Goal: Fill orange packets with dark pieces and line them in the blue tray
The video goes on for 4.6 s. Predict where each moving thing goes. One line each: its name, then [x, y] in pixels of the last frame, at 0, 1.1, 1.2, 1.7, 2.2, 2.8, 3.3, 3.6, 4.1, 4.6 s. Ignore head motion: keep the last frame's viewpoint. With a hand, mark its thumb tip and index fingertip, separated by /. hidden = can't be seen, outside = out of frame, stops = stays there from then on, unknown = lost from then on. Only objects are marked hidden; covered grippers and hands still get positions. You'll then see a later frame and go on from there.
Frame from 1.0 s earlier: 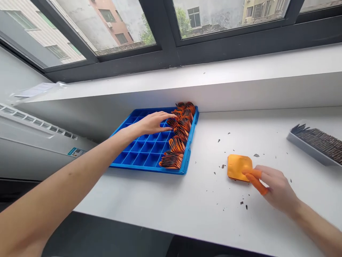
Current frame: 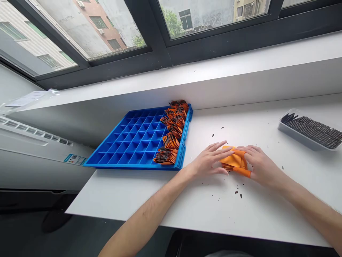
orange foil packet: [233, 158] [228, 162] [228, 163] [223, 161] [221, 156] [222, 154] [222, 153] [225, 154] [226, 155] [229, 155]
flat dark piece: hidden hidden hidden hidden hidden hidden hidden [287, 100] [228, 157] [226, 159]
left hand: [229, 172]/[235, 152] [223, 161]/[223, 164] [223, 162]/[223, 164] [220, 158]/[221, 160] [219, 155]/[222, 155] [219, 155]/[222, 156] [219, 154]/[224, 155] [221, 156]/[223, 156] [222, 158]/[224, 158] [224, 161]/[226, 160]
right hand: [236, 166]/[231, 154] [243, 162]/[232, 152] [242, 162]/[231, 152] [252, 154]/[242, 145] [303, 106]/[305, 114] [285, 117]/[286, 119] [292, 111]/[293, 116] [296, 96]/[298, 98] [238, 147]/[241, 150] [229, 150]/[236, 154]

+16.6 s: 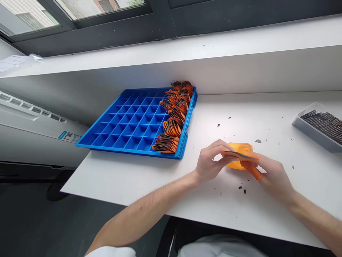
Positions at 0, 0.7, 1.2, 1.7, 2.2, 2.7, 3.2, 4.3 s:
orange foil packet: [239, 156] [237, 151] [239, 152] [242, 159] [244, 163] [240, 172] [241, 181] [236, 180]
left hand: [238, 159]/[238, 158] [237, 156]/[234, 155] [238, 157]/[235, 159] [233, 157]/[235, 159] [238, 167]/[241, 167] [241, 183]/[259, 173] [242, 194]/[260, 180] [240, 202]/[257, 172]
right hand: [245, 163]/[238, 161] [253, 155]/[247, 159] [254, 166]/[257, 156] [255, 171]/[250, 171] [248, 170]/[249, 176] [246, 174]/[244, 182] [250, 178]/[248, 191] [244, 204]/[247, 187]

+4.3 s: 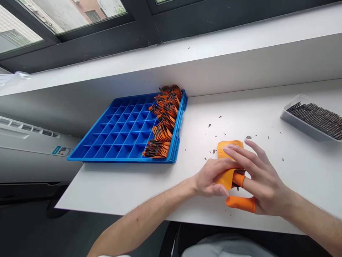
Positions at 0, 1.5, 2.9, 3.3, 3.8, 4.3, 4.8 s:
orange foil packet: [228, 178] [225, 178] [221, 177] [219, 170] [227, 165] [229, 164] [231, 155]
left hand: [226, 200]/[245, 169] [224, 207]/[244, 171] [225, 200]/[239, 173] [219, 184]/[238, 171] [231, 168]/[235, 162] [230, 163]/[234, 166] [229, 156]/[231, 152]
right hand: [229, 202]/[235, 185] [244, 223]/[231, 187] unknown

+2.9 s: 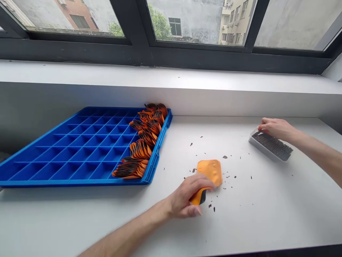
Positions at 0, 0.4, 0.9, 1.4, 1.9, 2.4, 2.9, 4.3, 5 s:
orange foil packet: [199, 195] [197, 188] [205, 183] [207, 182] [208, 173] [205, 176] [205, 182] [202, 177] [206, 179]
flat dark piece: hidden [264, 123] [264, 125] [263, 124] [262, 122] [238, 147] [220, 192] [200, 173] hidden
left hand: [201, 217]/[215, 190] [196, 201]/[214, 188] [208, 186]/[212, 180] [207, 181]/[211, 184] [207, 175]/[209, 171] [206, 177]/[208, 176] [208, 184]/[209, 183] [207, 182]/[213, 173] [200, 178]/[211, 172]

